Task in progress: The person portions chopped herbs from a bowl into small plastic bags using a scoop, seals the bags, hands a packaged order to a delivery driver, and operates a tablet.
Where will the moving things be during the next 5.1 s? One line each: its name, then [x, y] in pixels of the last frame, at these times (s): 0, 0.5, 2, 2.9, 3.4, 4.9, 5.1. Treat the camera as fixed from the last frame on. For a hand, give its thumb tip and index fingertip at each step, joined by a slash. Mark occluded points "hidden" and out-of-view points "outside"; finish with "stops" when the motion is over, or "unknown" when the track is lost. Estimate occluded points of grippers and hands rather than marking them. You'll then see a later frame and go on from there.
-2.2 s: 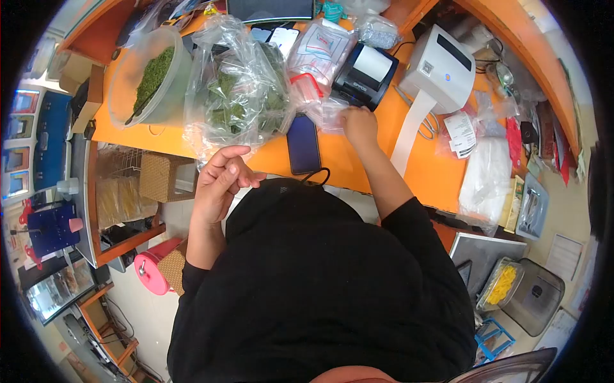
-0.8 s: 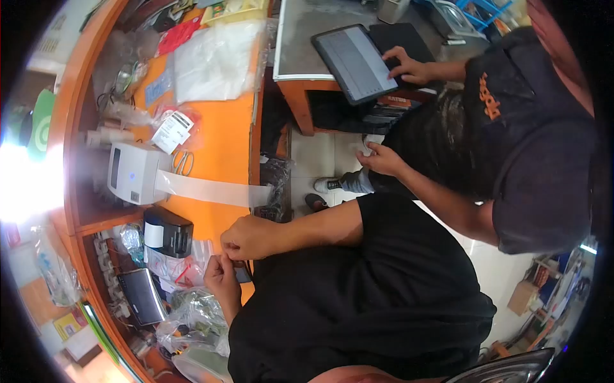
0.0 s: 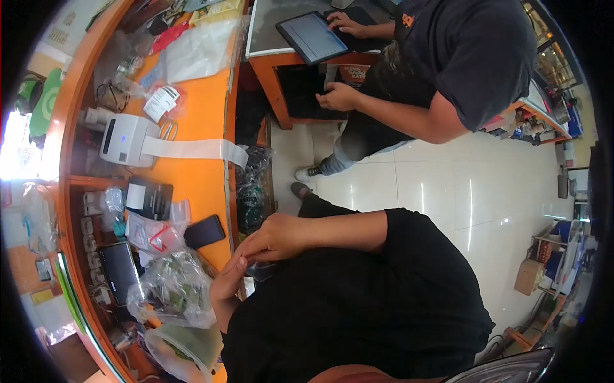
black long-handled scoop: hidden hidden hidden hidden outside [178, 359] [177, 357]
small clear zip bag: [221, 220] [244, 239] hidden hidden outside outside outside
left hand: [239, 256]/[253, 237] [238, 241]/[228, 212] [373, 126]/[352, 114] [303, 262]/[289, 231] outside/[223, 382] outside outside
right hand: [254, 260]/[245, 258] [367, 253]/[352, 277] [371, 137]/[364, 134] [329, 268]/[309, 258] [203, 380]/[200, 381] [177, 367]/[183, 361] [170, 363]/[178, 361]

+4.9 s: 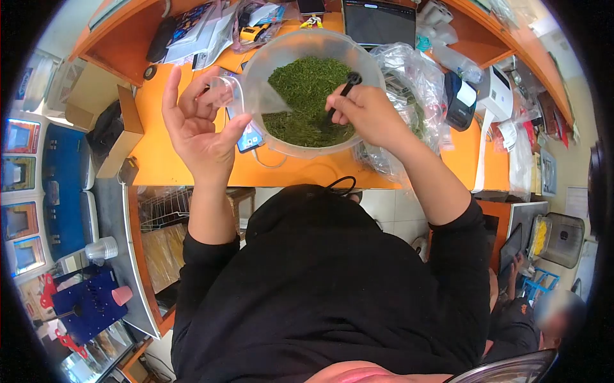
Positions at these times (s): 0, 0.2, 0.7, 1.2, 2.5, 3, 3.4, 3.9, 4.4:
black long-handled scoop: [339, 101] [338, 99] [376, 77] [366, 111] [317, 96] stops
small clear zip bag: [240, 96] [246, 92] [295, 94] [304, 97] [387, 173] [455, 147] hidden hidden hidden
small clear zip bag: hidden hidden hidden hidden hidden hidden [437, 134] [455, 146] [337, 135]
left hand: [242, 111]/[177, 70] [250, 96]/[188, 59] [313, 98]/[261, 39] [320, 103]/[275, 44] [376, 160]/[379, 154] [445, 127]/[448, 116] [440, 134]/[438, 118] [447, 150]/[444, 153] [341, 155]/[335, 164]
right hand: [331, 97]/[334, 110] [339, 84]/[333, 97] [416, 75]/[399, 76] [371, 114]/[366, 108] [396, 173]/[395, 167] [478, 154]/[476, 143] [449, 138]/[449, 137] [466, 142]/[473, 137] [354, 170]/[354, 153]

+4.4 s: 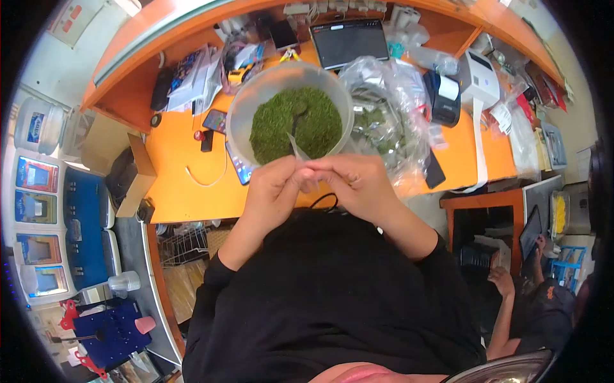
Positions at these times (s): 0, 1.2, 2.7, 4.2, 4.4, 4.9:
black long-handled scoop: [296, 121] [296, 121] [314, 117] hidden hidden [294, 136]
small clear zip bag: [298, 153] [233, 235] [218, 116] [293, 134] [315, 148] [404, 153]
left hand: [307, 170]/[305, 180] [221, 211]/[258, 177] [232, 122]/[185, 92] [283, 128]/[279, 110] [302, 135]/[304, 129] [387, 145]/[387, 141]
right hand: [315, 181]/[314, 166] [246, 214]/[245, 208] [308, 101]/[304, 116] [291, 144]/[300, 121] [326, 133]/[329, 129] [415, 147]/[414, 143]

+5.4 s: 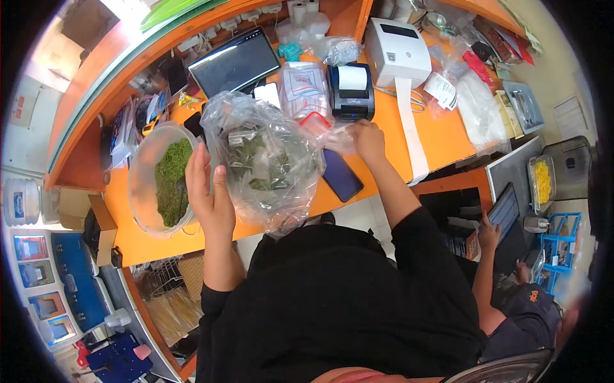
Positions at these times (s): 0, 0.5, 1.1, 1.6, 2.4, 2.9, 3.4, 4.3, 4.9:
black long-handled scoop: [180, 190] [180, 190] [180, 190] [179, 187] [176, 182] [181, 170] [175, 190] [173, 192] hidden
small clear zip bag: [343, 137] [296, 165] [183, 207] [129, 252] [90, 235] [97, 214] [109, 212] [144, 202] [134, 209]
left hand: [217, 166]/[202, 143] [267, 175]/[274, 166] [196, 218]/[197, 228] [114, 245]/[125, 231] [94, 244]/[76, 222] [105, 221]/[82, 201] [117, 216]/[90, 197] [155, 207]/[121, 177] [135, 205]/[102, 187]
right hand: [352, 131]/[350, 129] [307, 152]/[309, 146] [196, 228]/[197, 220] [138, 261]/[134, 258] [160, 199]/[161, 196] [157, 178]/[158, 178] [158, 211]/[159, 210] [145, 209]/[137, 213] [152, 214]/[145, 197]

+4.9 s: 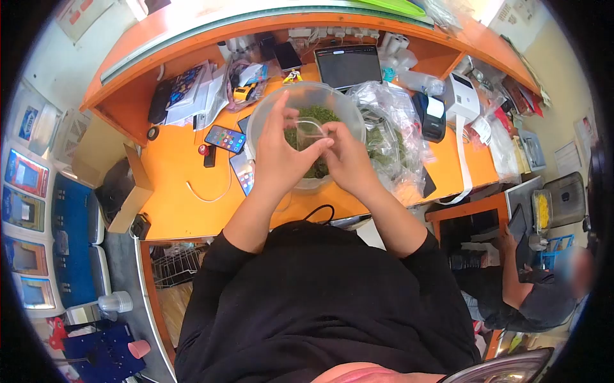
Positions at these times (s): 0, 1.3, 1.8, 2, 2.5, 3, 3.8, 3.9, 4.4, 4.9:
black long-handled scoop: hidden [322, 149] [322, 149] [322, 149] [322, 149] [322, 149] [322, 149] [322, 149] [312, 145] [302, 141]
small clear zip bag: [310, 136] [432, 155] hidden hidden hidden hidden hidden hidden hidden hidden
small clear zip bag: hidden hidden [429, 153] [442, 147] [463, 159] [464, 165] [432, 176] [424, 178] [230, 177] [232, 143]
left hand: [324, 129]/[287, 91] [413, 146]/[414, 145] [427, 135]/[420, 118] [437, 144]/[432, 142] [459, 164]/[455, 169] [458, 176]/[455, 182] [445, 184]/[426, 168] [427, 184]/[407, 161] [238, 193]/[183, 149] [234, 157]/[183, 121]
right hand: [322, 151]/[325, 130] [444, 152]/[439, 150] [435, 157]/[436, 156] [446, 148]/[445, 149] [470, 171]/[468, 166] [473, 173]/[474, 170] [441, 195]/[439, 190] [441, 167]/[437, 166] [311, 157]/[303, 154] [298, 138]/[303, 144]

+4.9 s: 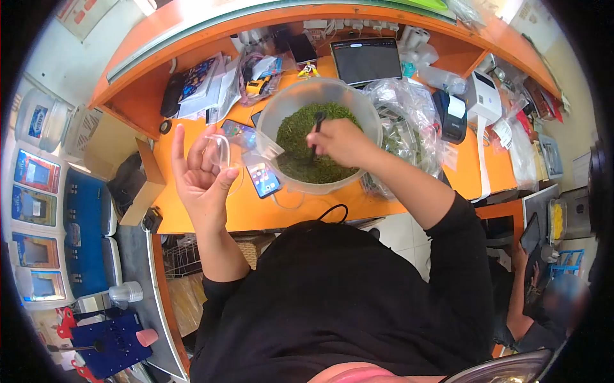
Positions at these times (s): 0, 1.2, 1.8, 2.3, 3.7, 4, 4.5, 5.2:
black long-handled scoop: [315, 142] [379, 159] [383, 152] [386, 146] hidden hidden hidden hidden
small clear zip bag: [235, 150] [321, 141] [361, 141] [441, 180] hidden hidden hidden hidden
small clear zip bag: hidden hidden hidden hidden [505, 183] [511, 201] [502, 221] [478, 232]
left hand: [236, 166]/[184, 127] [336, 151]/[303, 101] [342, 135]/[339, 121] [426, 158]/[426, 152] [498, 184]/[493, 189] [506, 201]/[500, 206] [494, 224]/[489, 228] [469, 216]/[465, 220]
right hand: [310, 139]/[315, 145] [371, 156]/[370, 151] [363, 150]/[368, 130] [452, 165]/[449, 160] [508, 197]/[508, 192] [512, 217]/[510, 213] [503, 235]/[501, 233] [490, 245]/[490, 244]

